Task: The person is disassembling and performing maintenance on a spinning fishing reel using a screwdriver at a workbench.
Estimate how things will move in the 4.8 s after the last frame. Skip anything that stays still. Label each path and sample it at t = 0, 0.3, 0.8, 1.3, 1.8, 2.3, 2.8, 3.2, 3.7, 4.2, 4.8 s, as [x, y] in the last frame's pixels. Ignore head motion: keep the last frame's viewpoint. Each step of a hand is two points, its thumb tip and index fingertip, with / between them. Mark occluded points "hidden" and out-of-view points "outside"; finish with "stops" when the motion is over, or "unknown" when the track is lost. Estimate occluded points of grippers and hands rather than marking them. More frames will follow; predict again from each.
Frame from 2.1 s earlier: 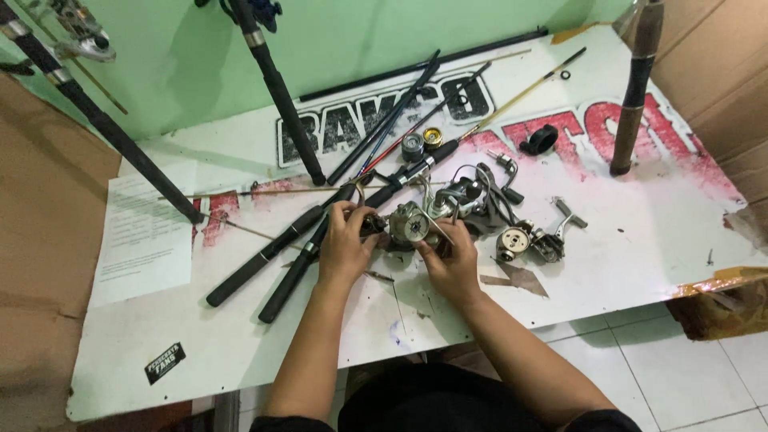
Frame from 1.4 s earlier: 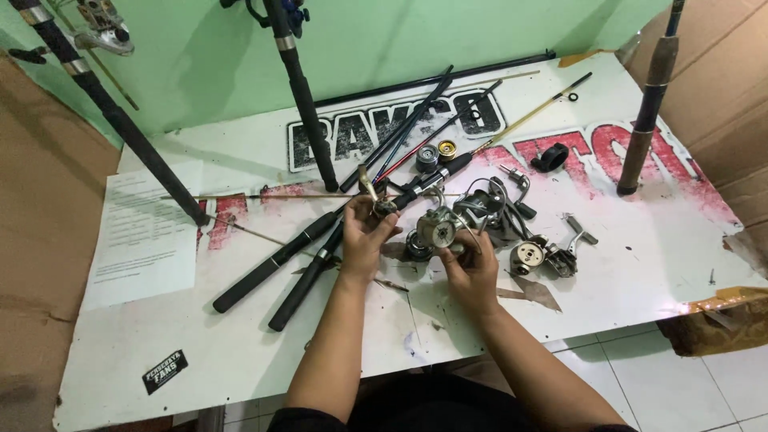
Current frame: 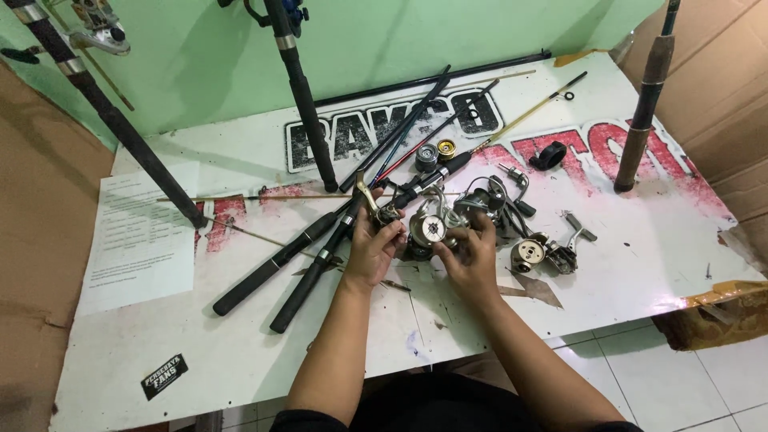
spinning reel body with gold foot: [385, 214] [383, 213] [386, 219] [398, 228] [396, 225] [394, 221] [395, 211] [397, 211] [391, 216] [391, 211] [395, 208]
silver reel rotor with gold bail wire: [430, 229] [437, 221] [447, 209] [444, 197] [440, 204] [418, 221] [411, 228] [415, 228] [416, 224] stops
left hand: [397, 222]/[378, 191] [395, 223]/[376, 191] [383, 218]/[372, 191] [407, 233]/[391, 191] [407, 233]/[394, 193] [407, 239]/[401, 202] [404, 231]/[399, 204] [403, 234]/[400, 205] [406, 236]/[395, 208] [404, 234]/[396, 206] [403, 236]/[403, 208]
right hand: [433, 244]/[447, 236] [439, 241]/[454, 230] [453, 227]/[466, 214] [467, 202]/[460, 201] [460, 213]/[451, 202] [423, 240]/[432, 202] [417, 243]/[422, 212] [426, 242]/[425, 211] [421, 240]/[432, 206] [422, 238]/[437, 201] [437, 225]/[450, 194]

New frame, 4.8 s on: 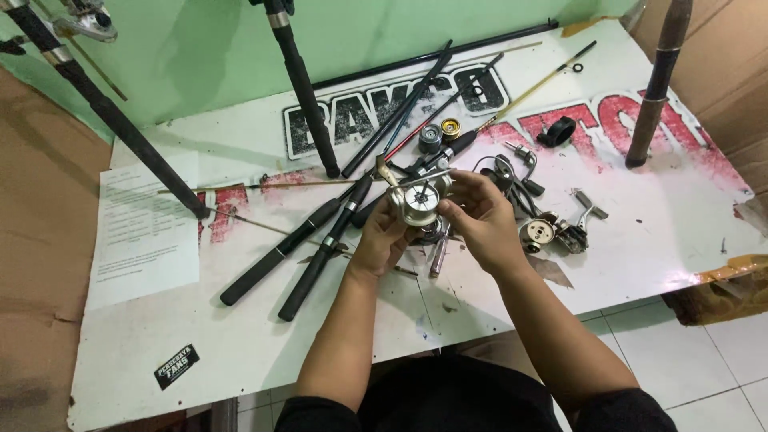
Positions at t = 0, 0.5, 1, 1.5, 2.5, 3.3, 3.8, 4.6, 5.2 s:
spinning reel body with gold foot: [395, 190] [393, 190] [371, 185] [369, 184] [383, 186] [381, 184] [383, 187] [382, 187] [378, 183]
silver reel rotor with gold bail wire: [419, 202] [417, 202] [394, 188] [392, 189] [410, 196] [403, 192] [406, 192] [407, 193] [402, 189]
left hand: [404, 218]/[404, 189] [404, 216]/[405, 190] [388, 200]/[387, 189] [388, 211]/[386, 189] [403, 214]/[399, 188] [394, 210]/[395, 201] [395, 210]/[399, 198] stops
right hand: [438, 206]/[451, 173] [436, 206]/[441, 188] [432, 227]/[446, 244] [438, 221]/[445, 240] [434, 183]/[449, 151] [415, 206]/[423, 176] [422, 199]/[428, 181] [423, 200]/[428, 180] [424, 213]/[439, 192]

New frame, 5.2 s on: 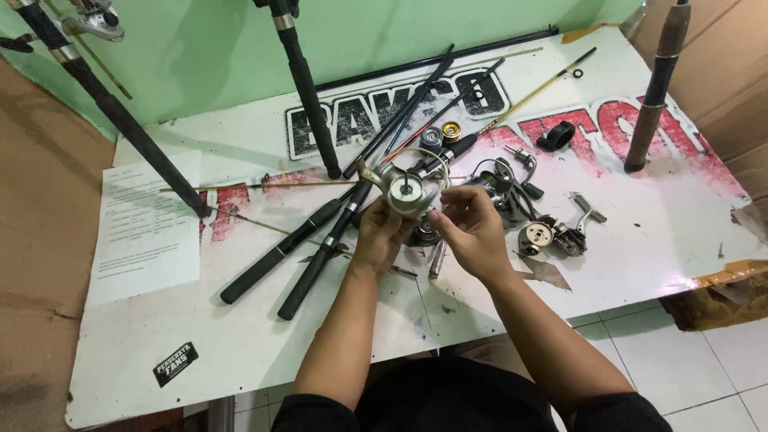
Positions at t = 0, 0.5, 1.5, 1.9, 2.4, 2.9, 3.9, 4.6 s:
right hand: [429, 215]/[444, 195] [425, 212]/[434, 185] [422, 214]/[440, 186] [429, 209]/[442, 177] [417, 248]/[425, 255] [441, 218]/[446, 222] [441, 220]/[445, 227] [415, 211]/[443, 165]

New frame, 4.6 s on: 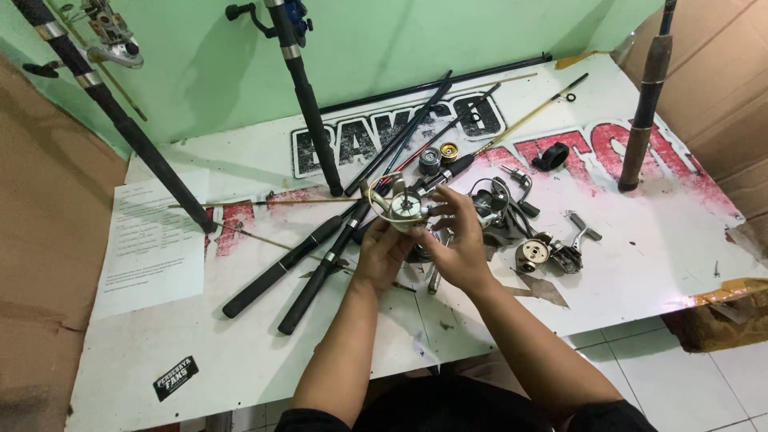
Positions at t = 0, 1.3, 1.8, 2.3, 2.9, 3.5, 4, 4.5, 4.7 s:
right hand: [409, 227]/[435, 184] [432, 235]/[436, 251] [433, 235]/[438, 249] [435, 234]/[440, 250] [435, 236]/[442, 252] [435, 235]/[441, 251] [434, 229]/[438, 217] [413, 223]/[422, 198] [421, 218]/[427, 202]

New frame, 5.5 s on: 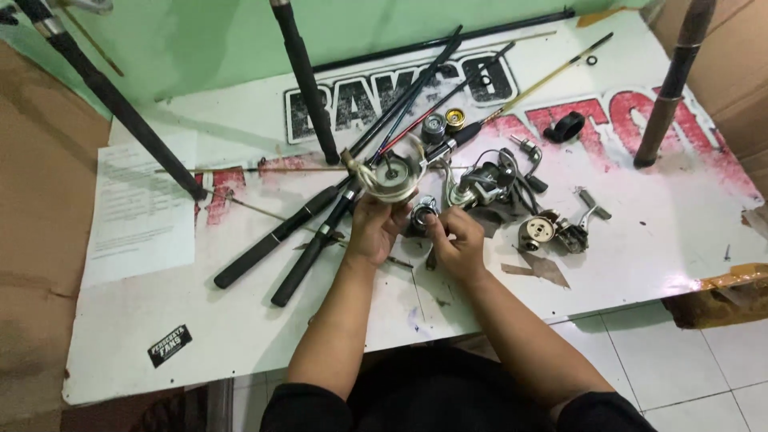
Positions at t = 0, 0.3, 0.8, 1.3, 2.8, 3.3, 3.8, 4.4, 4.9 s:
spinning reel body with gold foot: [368, 180] [371, 180] [392, 185] [384, 179] [402, 182] [397, 185] [389, 192] stops
silver reel rotor with gold bail wire: [391, 176] [393, 179] [416, 185] [410, 178] [425, 186] [420, 185] [413, 195] stops
left hand: [391, 198]/[389, 186] [392, 202]/[390, 186] [407, 203]/[410, 189] [405, 199]/[402, 183] [411, 204]/[412, 179] [411, 204]/[412, 181] [412, 209]/[405, 187] [411, 209]/[402, 184] [411, 211]/[402, 181]
right hand: [428, 216]/[433, 237] [427, 216]/[433, 238] [409, 207]/[433, 169] [413, 237]/[419, 240] [421, 204]/[460, 149] [434, 200]/[463, 162] [430, 207]/[449, 169] [434, 216]/[447, 185] [434, 215]/[445, 187]

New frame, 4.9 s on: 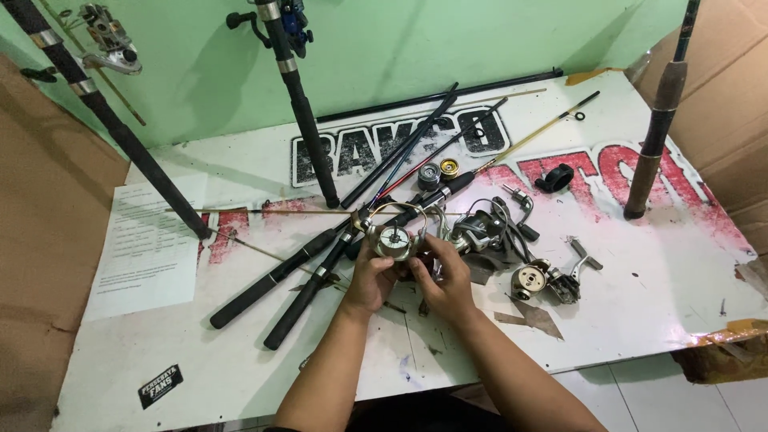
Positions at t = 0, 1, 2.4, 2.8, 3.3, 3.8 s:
spinning reel body with gold foot: [372, 238] [373, 236] [355, 228] [353, 228] [355, 229] [359, 227]
silver reel rotor with gold bail wire: [395, 242] [395, 243] [377, 229] [376, 230] [381, 233] [381, 235]
left hand: [392, 254]/[385, 226] [397, 254]/[387, 226] [365, 231]/[370, 218] [366, 234]/[369, 217] [376, 237]/[372, 223] [376, 240]/[376, 221]
right hand: [413, 259]/[423, 233] [414, 255]/[422, 232] [449, 274]/[442, 265] [444, 268]/[445, 262] [489, 253]/[490, 245] [538, 234]/[531, 223]

